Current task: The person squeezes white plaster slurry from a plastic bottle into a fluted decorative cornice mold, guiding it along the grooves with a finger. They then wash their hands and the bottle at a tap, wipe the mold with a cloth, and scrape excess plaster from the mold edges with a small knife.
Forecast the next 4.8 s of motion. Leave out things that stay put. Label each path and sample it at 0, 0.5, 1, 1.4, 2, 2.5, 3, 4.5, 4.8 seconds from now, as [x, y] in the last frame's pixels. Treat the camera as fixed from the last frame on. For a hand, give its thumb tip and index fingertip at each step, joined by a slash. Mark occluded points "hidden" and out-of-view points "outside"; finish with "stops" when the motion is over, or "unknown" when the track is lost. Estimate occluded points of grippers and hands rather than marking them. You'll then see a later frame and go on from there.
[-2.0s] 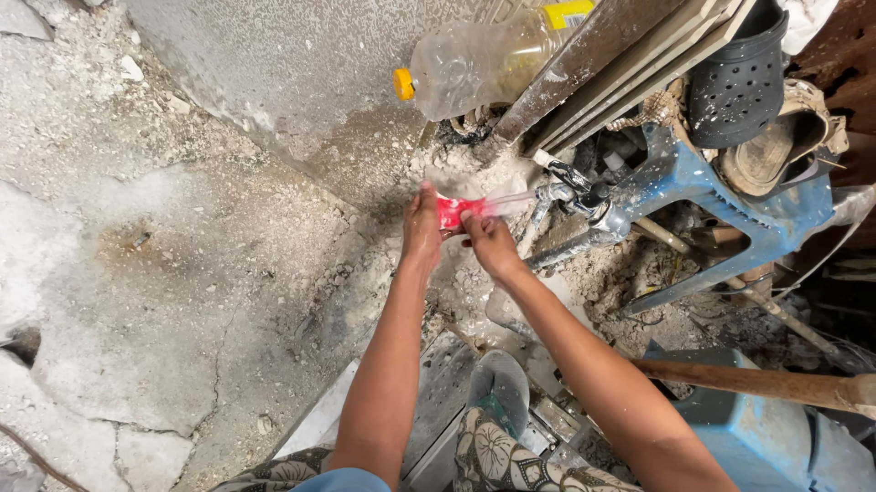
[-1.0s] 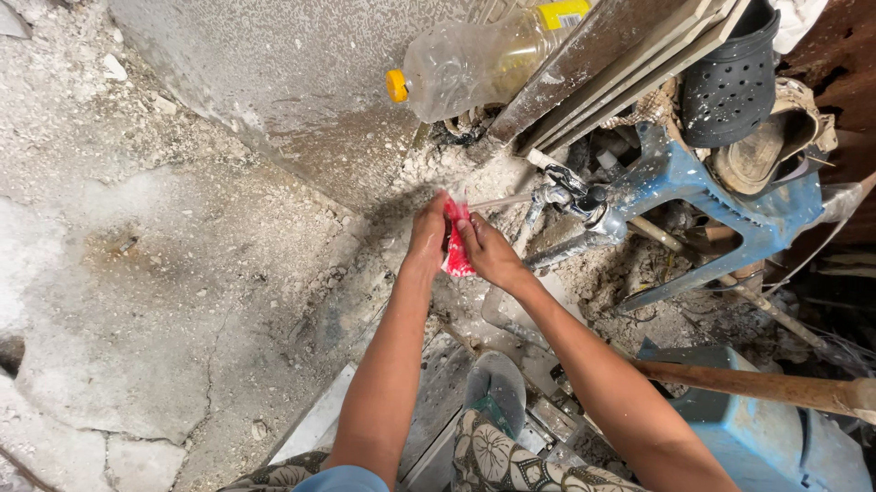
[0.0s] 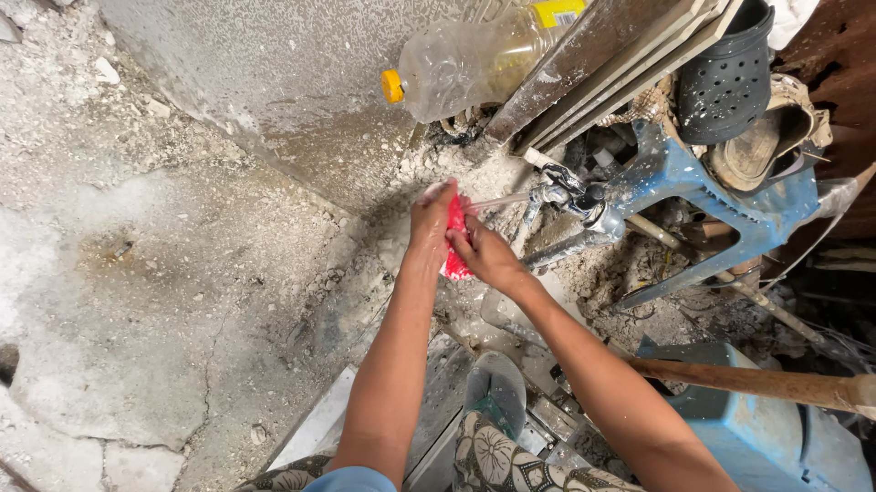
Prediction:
red plastic scraper: [456, 230] [452, 218] [465, 239] [469, 248] [467, 230] [481, 205] [492, 130] hidden [483, 172]
left hand: [455, 177]/[460, 185] [436, 190]/[458, 201] [444, 182]/[453, 185] [457, 173]/[462, 186] [472, 188]/[470, 174] [477, 178]/[480, 164] [500, 142]/[484, 104] [480, 190]/[472, 157] [495, 204]/[484, 168]
right hand: [450, 237]/[455, 224] [460, 220]/[455, 199] [461, 220]/[454, 218] [463, 227]/[459, 235] [472, 221]/[469, 220] [484, 184]/[475, 198] [518, 184]/[487, 173] [493, 180]/[460, 172] [498, 173]/[462, 170]

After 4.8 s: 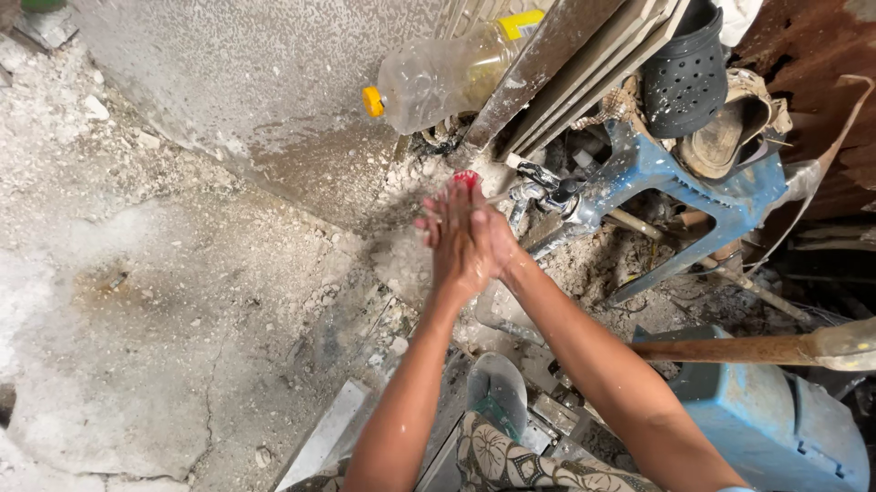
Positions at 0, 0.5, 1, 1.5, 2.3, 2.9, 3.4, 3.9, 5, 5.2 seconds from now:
red plastic scraper: [465, 182] [464, 173] [477, 188] [480, 192] [462, 231] [359, 260] hidden hidden hidden hidden
metal tap handle: [538, 174] [538, 174] [538, 174] [538, 174] [558, 212] hidden hidden hidden hidden hidden
left hand: [479, 211]/[466, 178] [499, 219]/[465, 181] [458, 218]/[458, 197] [444, 203]/[438, 185] [564, 236]/[555, 245] [372, 294]/[359, 260] unknown
right hand: [480, 181]/[446, 181] [484, 174]/[448, 179] [466, 185]/[450, 194] [461, 201]/[451, 208] [492, 241]/[480, 236] [398, 279]/[410, 280] unknown

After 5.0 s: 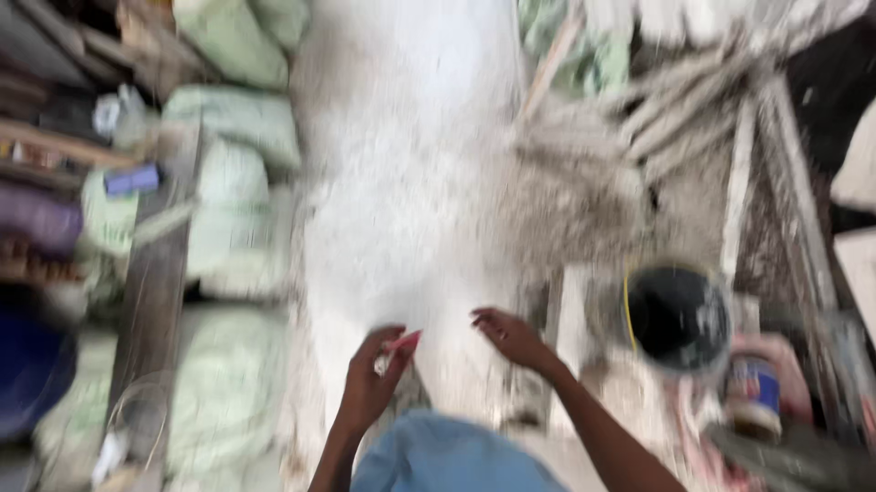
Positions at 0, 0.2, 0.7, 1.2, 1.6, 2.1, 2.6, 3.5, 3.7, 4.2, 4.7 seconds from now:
red plastic scraper: [402, 342] [402, 222] [471, 31] outside outside outside outside outside outside stops
left hand: [402, 344]/[399, 332] [393, 205]/[395, 203] [468, 4]/[461, 15] outside outside outside outside outside outside outside outside
right hand: [477, 322]/[470, 311] [447, 208]/[441, 204] [467, 43]/[470, 52] outside outside outside outside outside outside outside outside

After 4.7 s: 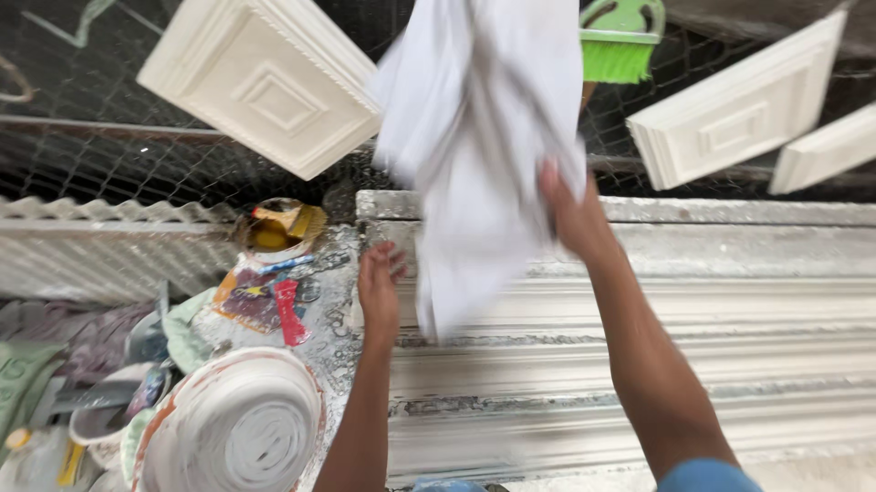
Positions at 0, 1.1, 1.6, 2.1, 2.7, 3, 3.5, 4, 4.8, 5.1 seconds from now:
pale gray cloth: [479, 150] outside outside outside outside outside outside outside outside outside
left hand: [389, 261]/[403, 254] outside outside outside outside outside outside outside outside outside
right hand: [545, 182]/[541, 176] outside outside outside outside outside outside outside outside outside

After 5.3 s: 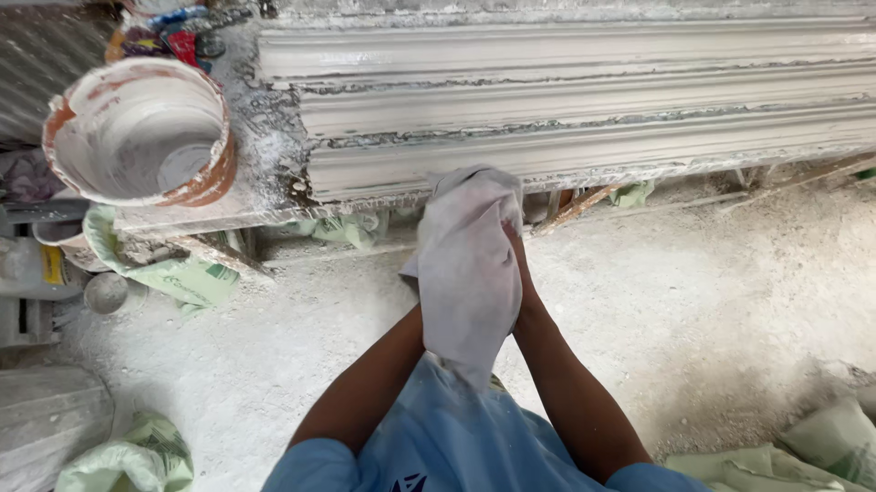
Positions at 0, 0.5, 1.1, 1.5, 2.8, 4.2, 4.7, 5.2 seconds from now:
pale gray cloth: [465, 267] [534, 232] [407, 321] [445, 218] [363, 127] outside outside hidden
left hand: [482, 224]/[495, 212] [448, 336]/[489, 321] [414, 160]/[427, 138] [470, 282]/[456, 223] [382, 159]/[369, 144] outside outside unknown
right hand: [459, 241]/[466, 201] [499, 218]/[502, 179] [387, 303]/[390, 269] [430, 250]/[437, 221] [365, 124]/[357, 115] outside outside [416, 66]/[406, 63]

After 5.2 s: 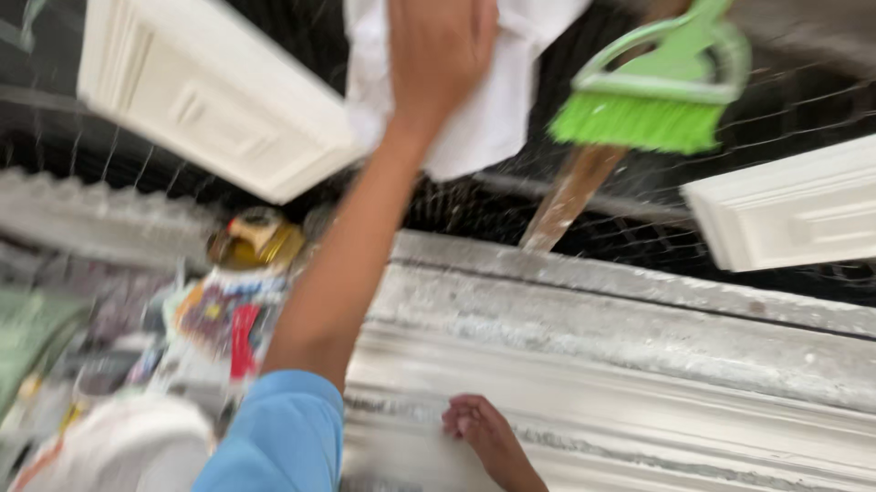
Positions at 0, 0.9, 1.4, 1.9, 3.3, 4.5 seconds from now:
plaster-coated orange bucket: [116, 446] outside outside [13, 467] [108, 371] [144, 295]
small rectangular plastic scoop: hidden hidden [228, 396] [226, 408] [111, 408] [161, 312]
right hand: [465, 422]/[456, 406] [300, 473]/[298, 465] [264, 486]/[255, 467] [232, 418]/[233, 404] [98, 423]/[106, 416] [252, 433]/[263, 416]

